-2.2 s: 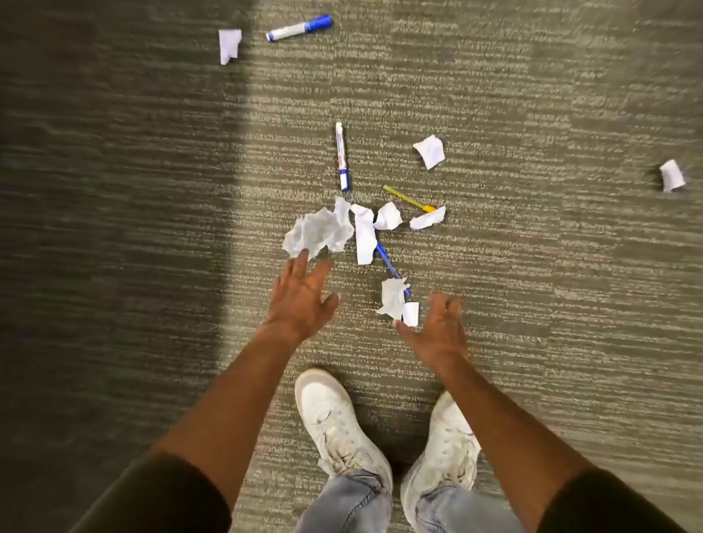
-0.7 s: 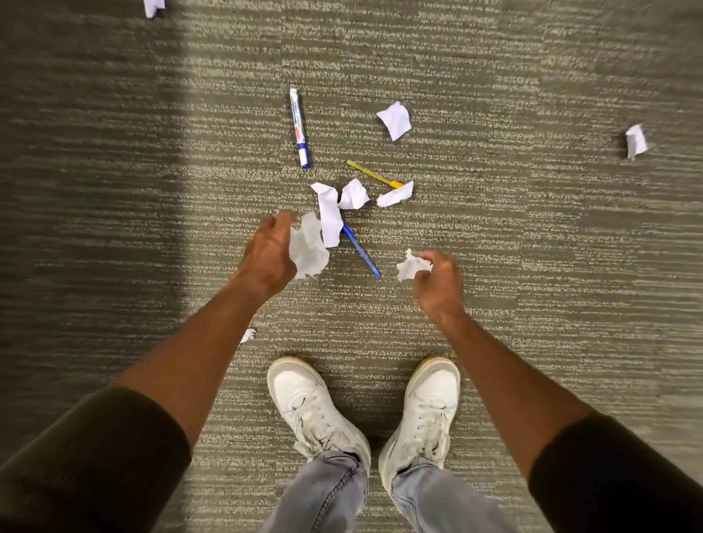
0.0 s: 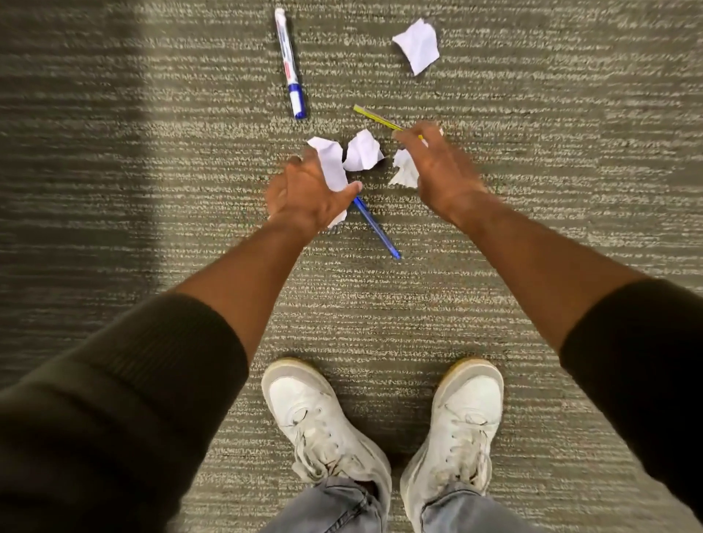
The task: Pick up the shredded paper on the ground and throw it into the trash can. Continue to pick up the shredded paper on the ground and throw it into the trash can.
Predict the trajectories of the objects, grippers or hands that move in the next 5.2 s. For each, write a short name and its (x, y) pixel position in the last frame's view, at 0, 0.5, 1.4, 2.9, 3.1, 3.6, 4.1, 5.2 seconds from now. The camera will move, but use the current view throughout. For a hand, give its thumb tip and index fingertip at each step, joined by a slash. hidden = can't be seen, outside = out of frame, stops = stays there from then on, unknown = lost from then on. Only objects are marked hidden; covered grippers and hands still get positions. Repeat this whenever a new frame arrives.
large crumpled white tissue: (337, 218) (346, 238) hidden outside outside hidden hidden hidden
small crumpled white tissue: (404, 169) (441, 225) hidden outside outside hidden hidden hidden
long white paper strip: (330, 165) (329, 172) hidden outside outside hidden hidden hidden
short folded paper strip: (443, 182) (461, 208) hidden outside outside hidden hidden hidden
left hand: (360, 183)/(310, 156) (340, 204)/(321, 205) outside outside outside outside outside unknown
right hand: (439, 182)/(403, 133) (475, 214)/(453, 184) unknown

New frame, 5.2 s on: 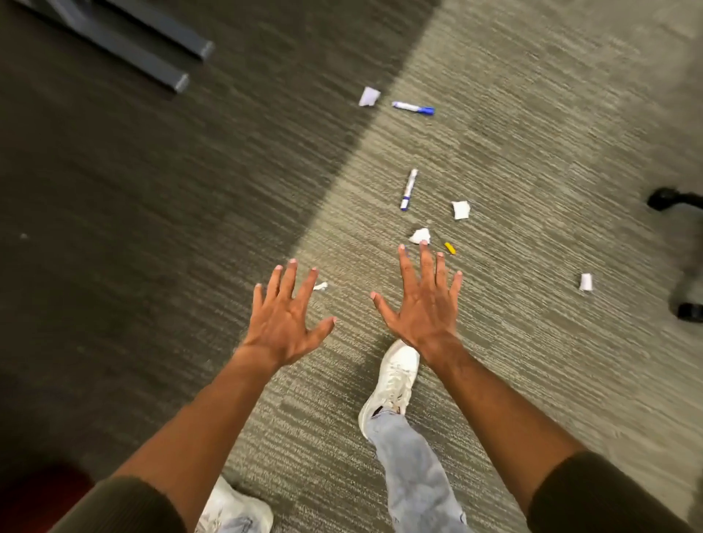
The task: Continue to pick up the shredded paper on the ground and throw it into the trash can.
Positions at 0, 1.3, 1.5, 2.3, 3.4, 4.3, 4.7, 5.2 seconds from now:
crumpled white paper scrap: (420, 235) (420, 235) (420, 235) (426, 239) (525, 223) (527, 251) (552, 242) (514, 181)
square white paper scrap: (461, 210) (461, 210) (461, 210) (461, 210) (567, 239) hidden hidden (577, 195)
small folded paper scrap: (587, 282) (587, 282) (587, 282) (587, 282) (587, 282) (582, 280) (579, 258) (570, 190)
left hand: (336, 315)/(312, 263) (471, 197)/(458, 164) (472, 173)/(455, 143) (434, 243)/(433, 222) (530, 211)/(535, 213) (541, 250)/(536, 245) (571, 239)/(565, 235) (529, 172)/(529, 171)
right hand: (375, 291)/(407, 245) (509, 211)/(547, 189) (515, 187)/(551, 166) (458, 221)/(461, 193) (571, 246)/(566, 236) (583, 285)/(587, 288) (580, 254)/(582, 260) (572, 187)/(570, 193)

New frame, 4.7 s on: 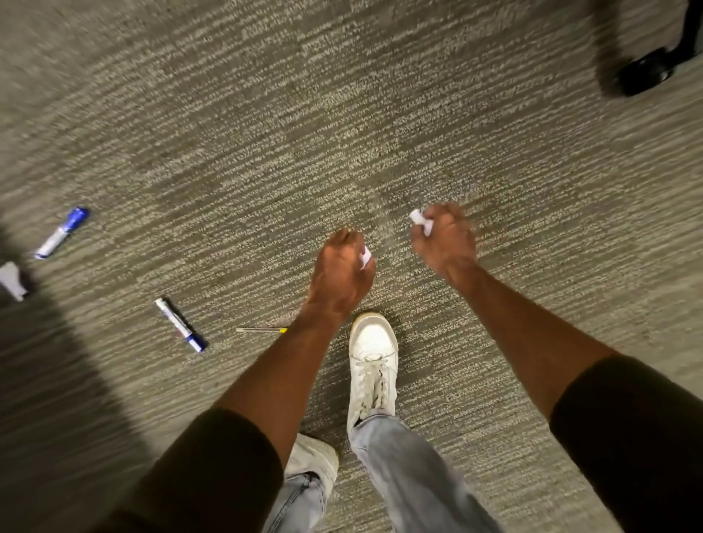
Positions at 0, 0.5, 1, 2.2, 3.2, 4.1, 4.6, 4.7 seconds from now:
crumpled white paper scrap: (365, 257) (206, 295) (52, 316) hidden hidden hidden hidden hidden
square white paper scrap: hidden (285, 246) (118, 301) (82, 328) (64, 322) hidden hidden hidden
small folded paper scrap: (422, 221) (279, 234) (128, 293) (99, 315) (86, 308) (85, 339) (158, 444) (161, 489)
flat torn paper scrap: (11, 280) (11, 280) (11, 280) (11, 280) outside (9, 397) (143, 499) (156, 527)
left hand: (374, 255)/(364, 252) (196, 299)/(196, 292) (45, 327)/(23, 312) outside outside (17, 407)/outside outside/(105, 518) outside
right hand: (415, 222)/(427, 216) (275, 243)/(289, 237) (125, 302)/(138, 290) (98, 322)/(104, 317) (86, 314)/(86, 306) (82, 344)/(69, 325) (166, 448)/(142, 444) (168, 490)/(143, 491)

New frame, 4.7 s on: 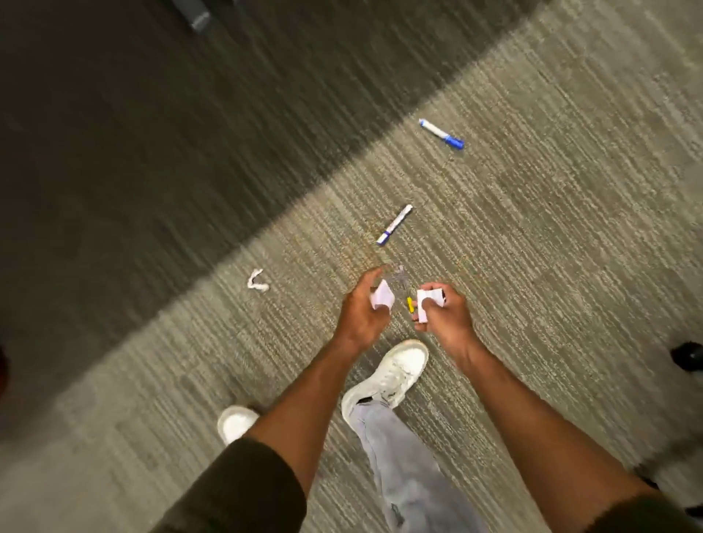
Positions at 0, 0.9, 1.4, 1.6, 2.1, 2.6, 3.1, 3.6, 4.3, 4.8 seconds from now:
square white paper scrap: hidden (80, 478) outside outside outside hidden hidden hidden hidden hidden
small folded paper scrap: (431, 301) (59, 457) outside outside outside hidden hidden hidden hidden hidden
flat torn paper scrap: (382, 296) (89, 450) outside outside outside hidden hidden hidden hidden hidden
thin twisted paper shred: (256, 281) (256, 281) (256, 281) (256, 281) (256, 281) (256, 281) (256, 281) (256, 281) (251, 284) (148, 295)
left hand: (380, 308)/(380, 273) (4, 524)/(2, 486) outside outside outside outside outside (110, 324)/(101, 291) (193, 309)/(184, 284) (96, 322)/(87, 291)
right hand: (428, 304)/(420, 288) (58, 462)/(47, 451) outside outside outside outside outside (187, 327)/(201, 304) (251, 289)/(252, 276) (142, 298)/(149, 290)

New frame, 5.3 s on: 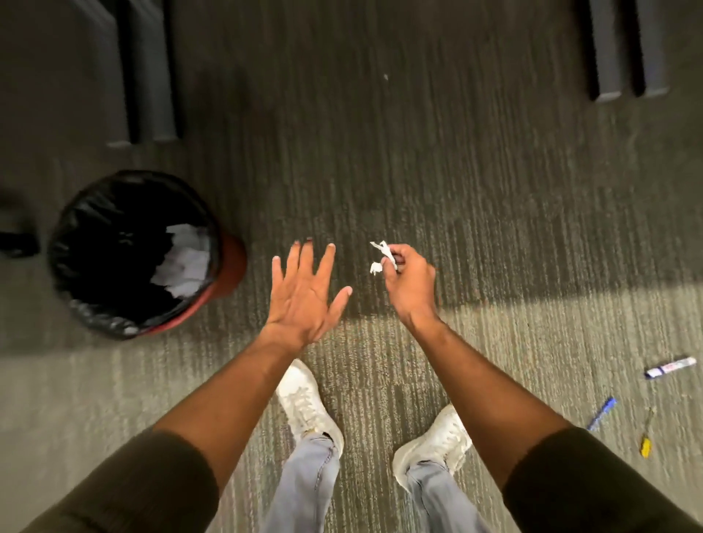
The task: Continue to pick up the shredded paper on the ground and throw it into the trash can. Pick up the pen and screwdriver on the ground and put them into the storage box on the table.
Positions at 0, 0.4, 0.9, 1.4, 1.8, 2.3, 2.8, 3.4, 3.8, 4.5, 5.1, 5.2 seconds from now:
thin twisted paper shred: (383, 255) (219, 245) hidden hidden hidden hidden hidden hidden hidden hidden hidden hidden
blue ballpoint pen: (601, 414) (601, 414) (601, 414) (601, 414) (601, 414) (601, 414) (601, 414) (601, 414) (601, 414) (602, 416) (635, 409) (660, 413)
thin yellow-handled screwdriver: (648, 434) (648, 434) (648, 434) (648, 434) (648, 434) (648, 434) (648, 434) (648, 434) (648, 434) (648, 434) (669, 439) (686, 445)
left hand: (348, 286)/(328, 242) (187, 291)/(153, 254) (117, 307)/(72, 276) (267, 276)/(235, 228) (486, 291)/(469, 231) outside outside outside outside (612, 422)/(602, 419) (639, 420)/(633, 419) (663, 421)/(658, 422)
right hand: (389, 260)/(384, 250) (223, 248)/(225, 240) (141, 263)/(159, 238) (301, 255)/(339, 213) (531, 288)/(580, 259) outside outside outside outside (658, 456)/(673, 452) (672, 455)/(673, 455) (689, 462)/(689, 461)

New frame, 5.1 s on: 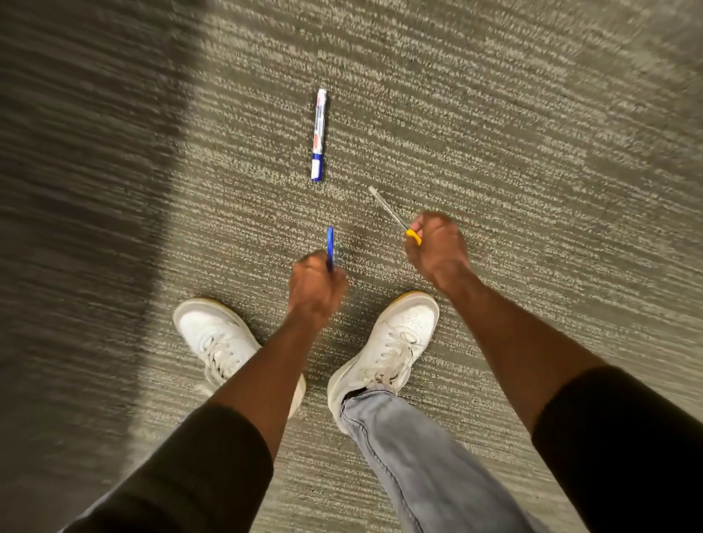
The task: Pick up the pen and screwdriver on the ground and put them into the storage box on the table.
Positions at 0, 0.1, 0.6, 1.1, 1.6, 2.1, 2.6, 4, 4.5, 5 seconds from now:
blue ballpoint pen: (330, 251) (328, 242) (305, 213) (183, 230) (7, 126) (185, 33) (231, 61) outside (192, 16) outside
thin yellow-handled screwdriver: (397, 217) (400, 215) (363, 232) (190, 215) (11, 96) (193, 13) (237, 50) outside (197, 6) outside
white marker with red label and dark blue cap: (319, 135) (319, 135) (319, 135) (319, 135) (319, 135) (319, 135) (319, 135) outside outside outside
left hand: (335, 265)/(331, 273) (328, 258)/(326, 266) (262, 217)/(283, 222) (132, 272)/(149, 275) outside (170, 76)/(172, 66) (229, 83)/(228, 82) (174, 11)/(178, 15) (190, 30)/(194, 35) outside/(160, 13)
right hand: (411, 235)/(417, 227) (414, 236)/(420, 227) (391, 232)/(380, 222) (178, 239)/(170, 209) (244, 123)/(258, 59) (324, 44)/(340, 26) (298, 108)/(321, 99) outside outside (284, 2)/(292, 7)

